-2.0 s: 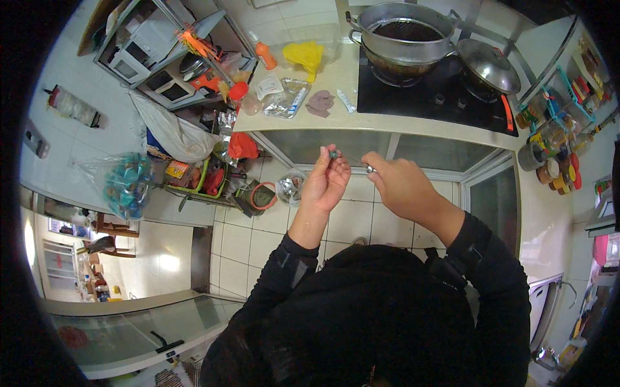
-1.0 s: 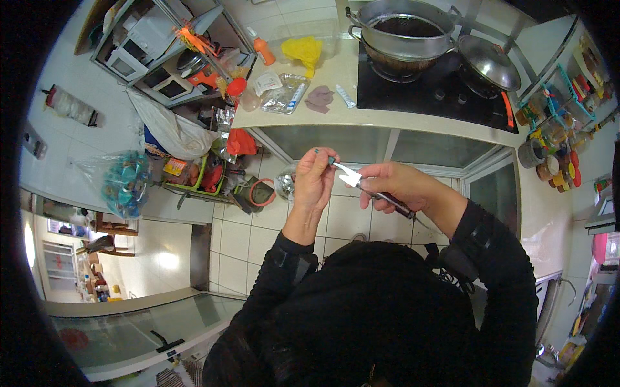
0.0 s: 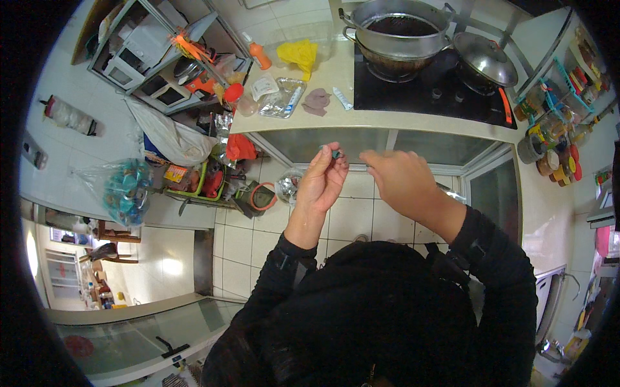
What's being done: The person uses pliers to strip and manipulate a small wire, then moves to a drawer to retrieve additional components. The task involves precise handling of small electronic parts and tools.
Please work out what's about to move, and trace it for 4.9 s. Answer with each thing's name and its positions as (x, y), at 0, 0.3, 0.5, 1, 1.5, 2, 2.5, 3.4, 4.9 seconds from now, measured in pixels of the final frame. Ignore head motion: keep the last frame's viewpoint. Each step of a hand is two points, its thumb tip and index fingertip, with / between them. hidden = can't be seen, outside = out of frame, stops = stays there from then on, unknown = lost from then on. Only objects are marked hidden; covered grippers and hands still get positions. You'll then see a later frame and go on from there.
small dark cylindrical part with teal tip: (335, 155) (334, 157) (329, 156) (296, 149) (243, 127) (241, 144) (227, 123) (239, 92) (238, 133)
metal knife tool with forked blade: (444, 189) (367, 173) (371, 181) (331, 169) (275, 124) (337, 99) (326, 103) stops
left hand: (321, 147)/(333, 144) (321, 149)/(333, 147) (313, 148)/(326, 148) (285, 143)/(296, 141) (237, 124)/(243, 124) (236, 140)/(240, 140) (222, 121)/(228, 123) (229, 103)/(233, 102) (239, 139)/(238, 135)
right hand: (374, 171)/(374, 167) (363, 177)/(352, 166) (360, 178)/(349, 176) (323, 166)/(312, 165) (280, 131)/(280, 130) (341, 106)/(345, 102) (287, 88)/(289, 86) (239, 85)/(239, 90) (239, 129)/(241, 129)

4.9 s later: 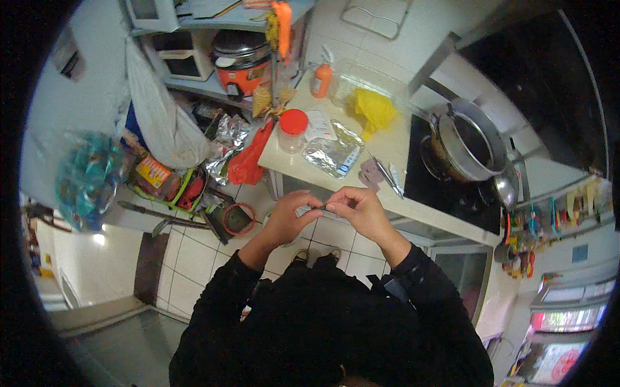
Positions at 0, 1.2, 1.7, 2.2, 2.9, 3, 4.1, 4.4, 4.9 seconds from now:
small dark cylindrical part with teal tip: (321, 206) (365, 224) (304, 178) (347, 172) (403, 174) (402, 173) (387, 177) (396, 179) (397, 181)
metal knife tool with forked blade: (387, 177) (387, 177) (380, 166) (411, 179) (442, 188) (442, 188) (429, 189) (431, 193) (433, 188)
left hand: (317, 213)/(316, 206) (365, 227)/(371, 227) (306, 182)/(310, 178) (352, 177)/(353, 167) (404, 181)/(408, 173) (404, 180)/(407, 172) (390, 182)/(389, 179) (391, 180)/(391, 176) (395, 185)/(396, 187)
right hand: (330, 207)/(329, 206) (393, 219)/(394, 219) (380, 171)/(384, 166) (414, 187)/(409, 165) (449, 197)/(446, 176) (449, 196)/(446, 175) (442, 198)/(431, 180) (433, 200)/(428, 183) (444, 195)/(436, 178)

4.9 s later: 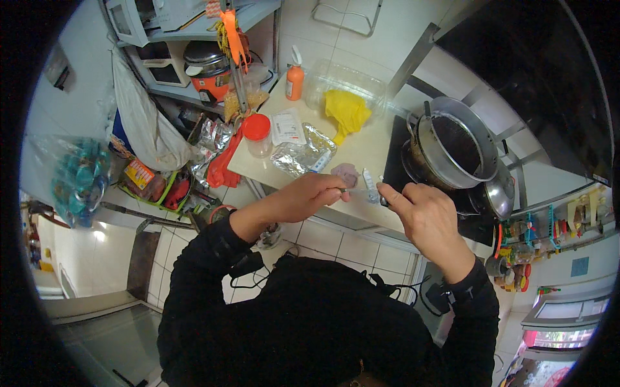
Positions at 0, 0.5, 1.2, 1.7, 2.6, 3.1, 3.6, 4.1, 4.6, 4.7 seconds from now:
small dark cylindrical part with teal tip: (343, 191) (344, 192) (324, 191) (301, 193) (240, 205) (245, 205) (225, 204) hidden hidden hidden
metal knife tool with forked blade: (384, 199) (384, 206) (364, 197) (341, 206) (250, 188) (251, 205) (278, 199) (385, 188) (361, 173) (366, 177)
left hand: (338, 196)/(342, 198) (334, 196)/(344, 187) (315, 201)/(324, 205) (293, 199)/(299, 188) (245, 210)/(246, 199) (246, 212)/(244, 203) (231, 208)/(229, 198) (257, 210)/(264, 203) (278, 213)/(280, 217) (288, 209)/(288, 215)
right hand: (398, 208)/(386, 188) (391, 217)/(383, 195) (386, 204)/(370, 183) (354, 214)/(340, 193) (259, 217)/(258, 197) (255, 202)/(257, 196) (278, 205)/(286, 196) (377, 188)/(379, 185) (355, 183)/(358, 178) (361, 187)/(363, 185)

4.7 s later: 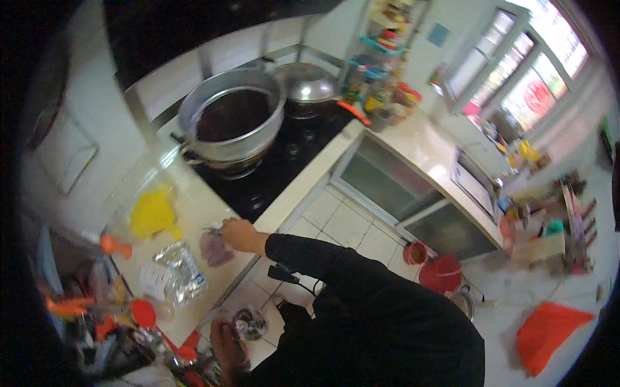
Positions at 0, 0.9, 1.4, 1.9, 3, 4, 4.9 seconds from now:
small dark cylindrical part with teal tip: hidden (370, 275) (424, 247) hidden hidden hidden hidden
left hand: (224, 324)/(229, 325) (381, 279)/(377, 270) (429, 254)/(426, 253) (440, 218)/(438, 219) (466, 203)/(466, 203) (481, 206)/(482, 207) (474, 294)/(470, 300)
right hand: (227, 237)/(227, 233) (423, 302)/(421, 298) (405, 368)/(402, 367) (409, 357)/(407, 356) (544, 238)/(548, 239) (525, 244)/(524, 245) (480, 293)/(481, 294)

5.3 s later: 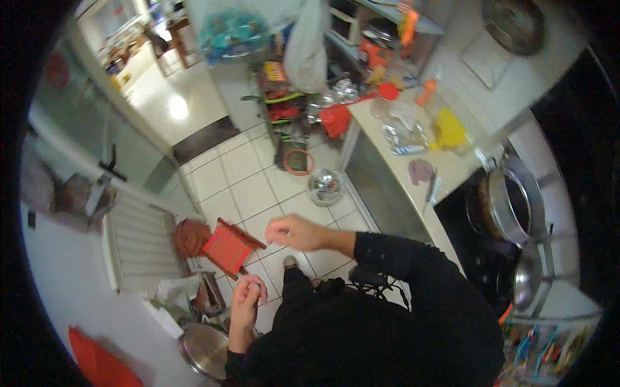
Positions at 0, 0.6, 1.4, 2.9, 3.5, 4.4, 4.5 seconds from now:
small dark cylindrical part with teal tip: hidden hidden hidden (366, 111) (362, 113) (364, 99) (364, 98)
metal knife tool with forked blade: (430, 192) (433, 178) (447, 152) (411, 90) (395, 93) (398, 86) (399, 85)
left hand: (257, 284)/(260, 284) (314, 179)/(308, 195) (363, 111)/(367, 112) (363, 108)/(363, 117) (359, 114)/(361, 115) (362, 99)/(357, 108) (364, 95)/(356, 106)
right hand: (271, 241)/(274, 244) (426, 193)/(430, 195) (440, 171)/(447, 168) (403, 117)/(399, 100) (391, 118)/(394, 112) (395, 111)/(399, 103) (398, 109)/(400, 100)

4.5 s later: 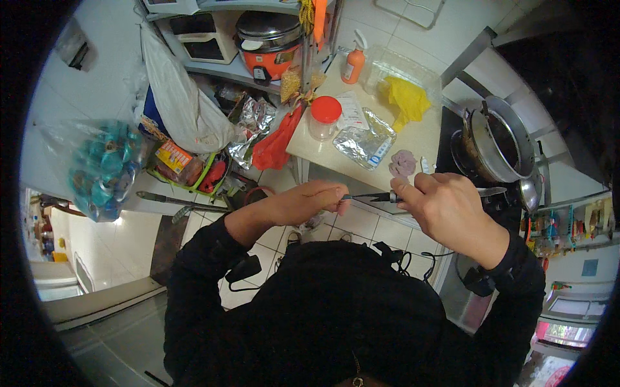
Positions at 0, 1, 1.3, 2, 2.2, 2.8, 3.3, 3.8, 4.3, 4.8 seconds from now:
small dark cylindrical part with teal tip: (346, 197) (340, 180) (338, 174) (350, 173) (348, 175) (347, 168) (333, 169) (322, 169) (320, 174) (311, 152)
metal knife tool with forked blade: (415, 196) (404, 204) (413, 178) (413, 186) (411, 192) (402, 192) (412, 205) (401, 185) (421, 161) (396, 167)
left hand: (345, 199)/(342, 212) (339, 189)/(346, 183) (346, 181)/(347, 185) (347, 180)/(348, 173) (345, 181)/(346, 172) (344, 172)/(346, 159) (326, 175)/(340, 165) (337, 175)/(342, 168) (338, 181)/(339, 183) (302, 138)/(311, 142)
right hand: (410, 206)/(404, 186) (398, 212)/(397, 213) (411, 190)/(408, 170) (407, 198)/(403, 185) (402, 200)/(395, 201) (397, 191)/(382, 207) (401, 191)/(384, 213) (395, 196)/(391, 181) (414, 170)/(412, 152) (396, 178)/(395, 162)

